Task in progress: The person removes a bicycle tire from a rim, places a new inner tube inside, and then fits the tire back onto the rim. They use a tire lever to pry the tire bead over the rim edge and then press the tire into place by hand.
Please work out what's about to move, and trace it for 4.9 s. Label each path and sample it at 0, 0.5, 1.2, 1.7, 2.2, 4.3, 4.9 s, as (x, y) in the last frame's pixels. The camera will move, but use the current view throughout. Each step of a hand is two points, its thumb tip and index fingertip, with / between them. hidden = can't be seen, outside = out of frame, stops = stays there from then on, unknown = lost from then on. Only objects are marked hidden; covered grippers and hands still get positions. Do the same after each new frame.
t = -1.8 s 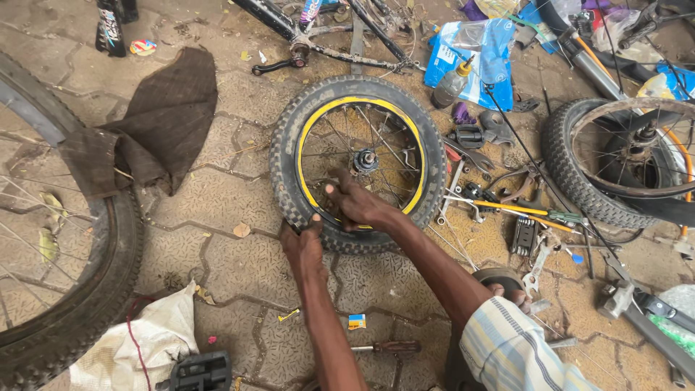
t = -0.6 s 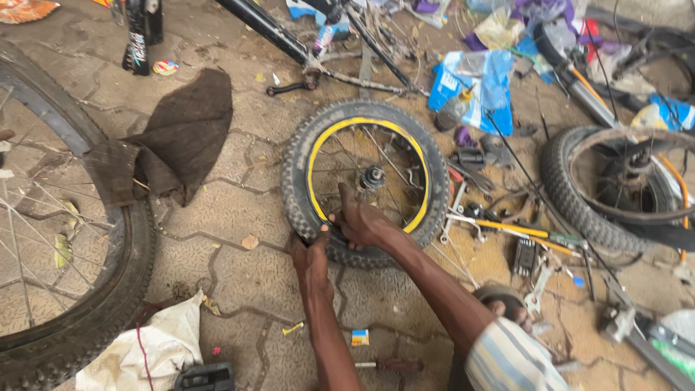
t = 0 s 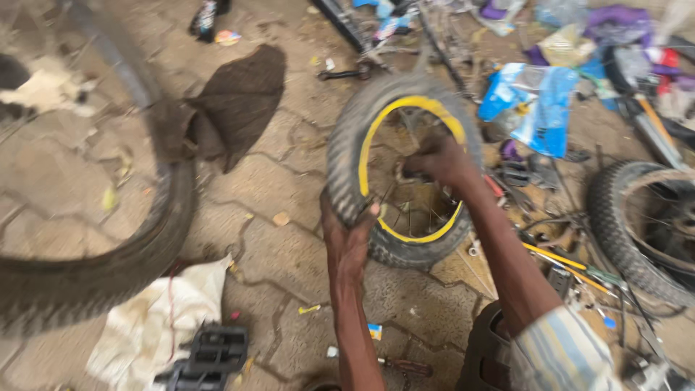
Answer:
yellow-rimmed wheel with knobby tire: (406, 169) (253, 47) (243, 197) stops
small rusty spoked rim: (662, 223) (662, 223) (662, 223) outside outside (427, 222) (419, 197)
small grey knobby tire: (649, 234) (649, 234) (649, 234) (649, 234) (649, 234) (669, 249) outside
left hand: (380, 205)/(337, 175) (259, 134)/(140, 111) (362, 140)/(325, 117) (369, 167)/(357, 156) (391, 220)/(384, 207) (358, 208)/(335, 197) (344, 194)/(335, 190)
right hand: (403, 165)/(415, 165) (242, 120)/(233, 108) (529, 199)/(506, 169) outside (662, 226)/outside (586, 253)/(610, 253) (656, 281)/outside

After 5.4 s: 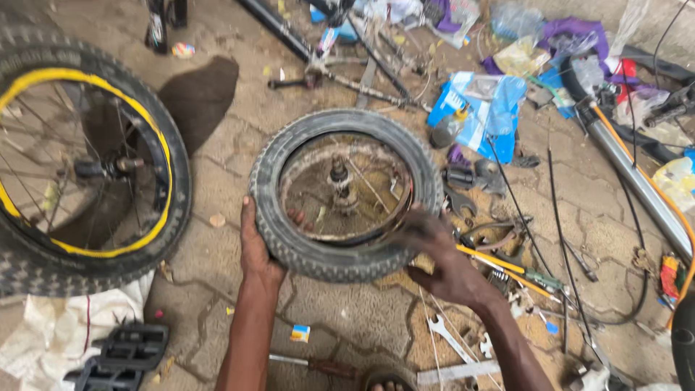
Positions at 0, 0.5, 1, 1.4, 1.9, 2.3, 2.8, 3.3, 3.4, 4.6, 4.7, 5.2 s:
small grey knobby tire: (345, 193) (350, 190) (354, 207) (347, 200) (346, 193) (346, 192) (345, 188) (345, 187) (347, 185) (352, 194) stops
brown-handled flat screwdriver: (309, 364) (309, 364) (309, 364) (309, 364) (309, 364) (309, 364) (309, 364) (309, 364) (309, 364) (309, 364) (306, 356) (380, 314)
left hand: (244, 199)/(276, 196) (286, 189)/(277, 204) (305, 231)/(269, 229) (296, 232)/(280, 234) (293, 228)/(289, 226) (314, 244)/(284, 243) (299, 227)/(290, 227) (294, 218)/(286, 219) (295, 214)/(288, 215) (295, 210)/(277, 205) (301, 221)/(279, 216) (298, 234)/(285, 223)
right hand: (404, 271)/(395, 226) (429, 201)/(413, 195) (438, 239)/(425, 226) (420, 218)/(407, 205) (408, 196)/(409, 193) (407, 206)/(446, 180) (404, 184)/(450, 157) (410, 204)/(447, 179) (407, 197)/(450, 171) (324, 368)/(322, 344) (326, 372)/(321, 352) (389, 333)/(383, 322)

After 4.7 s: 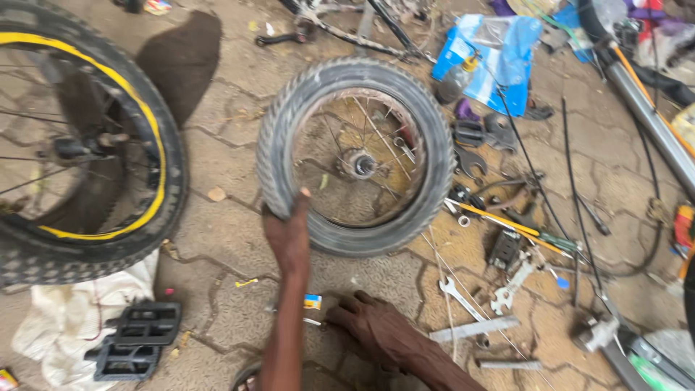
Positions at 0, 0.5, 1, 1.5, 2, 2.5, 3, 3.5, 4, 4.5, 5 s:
brown-handled flat screwdriver: (318, 323) (391, 279) (355, 225) (356, 207) (308, 244) (338, 254) (366, 224) (368, 214) (329, 230) (338, 254) (375, 222)
left hand: (304, 187)/(281, 184) (301, 201)/(287, 191) (304, 208)/(289, 195) (306, 204)/(288, 191) (304, 199)/(287, 191) (315, 197)/(282, 180) (313, 193)/(292, 190) (317, 210)/(308, 201) (314, 208)/(300, 197) (321, 203)/(296, 189) (308, 186)/(283, 166)
right hand: (338, 334)/(332, 316) (400, 295)/(392, 285) (364, 229)/(362, 230) (362, 204)/(358, 215) (321, 256)/(316, 252) (341, 264)/(335, 237) (364, 234)/(361, 214) (377, 213)/(368, 215) (336, 243)/(333, 236) (342, 274)/(339, 258) (376, 233)/(374, 214)

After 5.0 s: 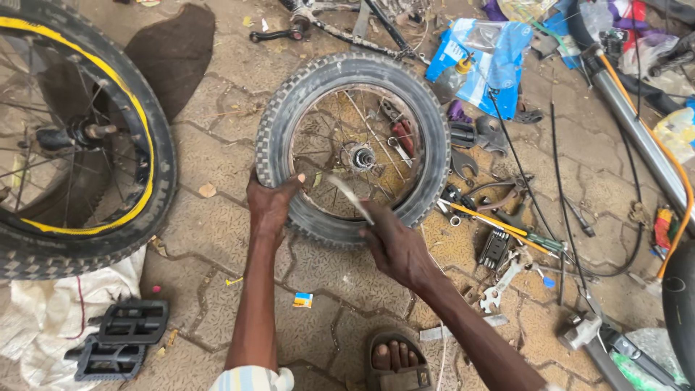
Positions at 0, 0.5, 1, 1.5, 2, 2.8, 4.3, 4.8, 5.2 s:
brown-handled flat screwdriver: (369, 219) (375, 225) (361, 209) (323, 249) (329, 264) (391, 214) (324, 230) (323, 259) (338, 243)
left hand: (301, 183)/(277, 163) (315, 201)/(301, 192) (313, 202)/(298, 193) (308, 196)/(295, 192) (312, 197)/(292, 186) (303, 183)/(284, 171) (310, 200)/(288, 196) (313, 188)/(290, 181) (314, 189)/(290, 179)
right hand: (369, 231)/(367, 212) (370, 237)/(367, 219) (366, 215)/(352, 207) (309, 260)/(316, 247) (325, 271)/(333, 250) (379, 212)/(384, 203) (333, 235)/(324, 229) (319, 276)/(321, 269) (350, 272)/(341, 258)

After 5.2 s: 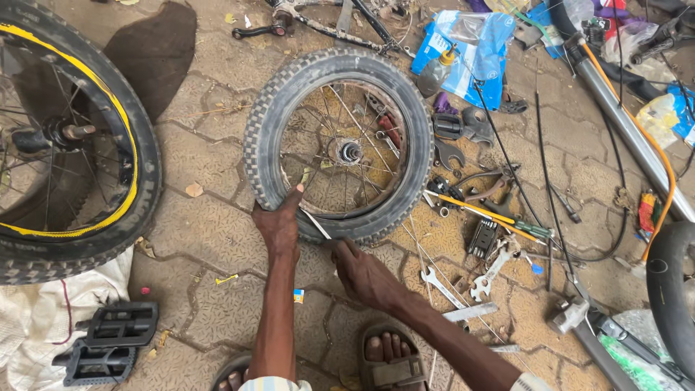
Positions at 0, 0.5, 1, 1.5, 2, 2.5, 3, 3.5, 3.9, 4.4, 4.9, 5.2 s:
brown-handled flat screwdriver: (329, 238) (400, 180) (360, 219) (362, 197) (358, 198) (328, 234) (315, 259) (376, 237) (372, 203) (360, 203) (316, 210) (323, 227)
left hand: (302, 184)/(278, 175) (294, 178)/(268, 180) (289, 174)/(273, 165) (290, 137)/(278, 133) (289, 141)/(275, 136) (279, 144)/(265, 139) (286, 147)/(266, 145) (289, 156)/(279, 155) (286, 156)/(275, 153) stops
right hand: (341, 266)/(333, 253) (394, 189)/(407, 171) (364, 230)/(358, 215) (367, 202)/(353, 197) (362, 201)/(354, 204) (322, 251)/(315, 234) (310, 286)/(304, 264) (374, 246)/(365, 229) (378, 206)/(369, 208) (363, 201)/(352, 203) (333, 218)/(322, 218) (324, 253)/(316, 236)

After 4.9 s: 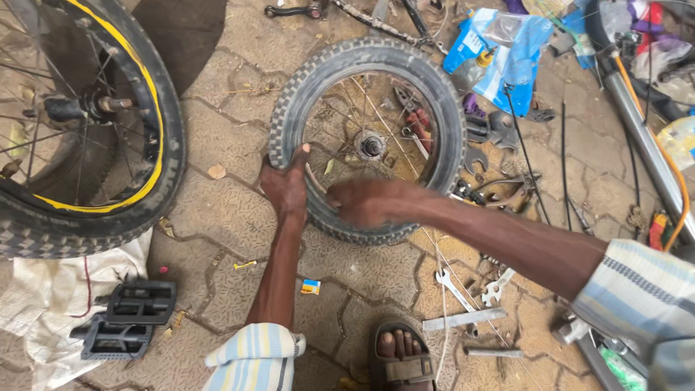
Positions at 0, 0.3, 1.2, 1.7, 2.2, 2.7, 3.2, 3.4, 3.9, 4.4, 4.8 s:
brown-handled flat screwdriver: (337, 204) (342, 222) (402, 233) (393, 202) (379, 199) (379, 196) (374, 202) (356, 213) (342, 245) (352, 252) (377, 249)
left hand: (307, 144)/(291, 145) (308, 145)/(294, 145) (315, 121)/(298, 120) (307, 129)/(300, 130) (309, 128)/(297, 135) (383, 171)/(379, 116) (354, 162)/(377, 119) (355, 152)/(376, 116) (363, 137)/(381, 111) (350, 155)/(378, 110) (356, 137)/(392, 112)
right hand: (354, 214)/(341, 213) (341, 248)/(333, 230) (401, 249)/(394, 227) (401, 205)/(390, 207) (386, 202)/(377, 201) (384, 200)/(376, 196) (379, 203)/(371, 199) (371, 216)/(370, 218) (338, 263)/(330, 247) (354, 286)/(342, 257) (393, 269)/(381, 242)

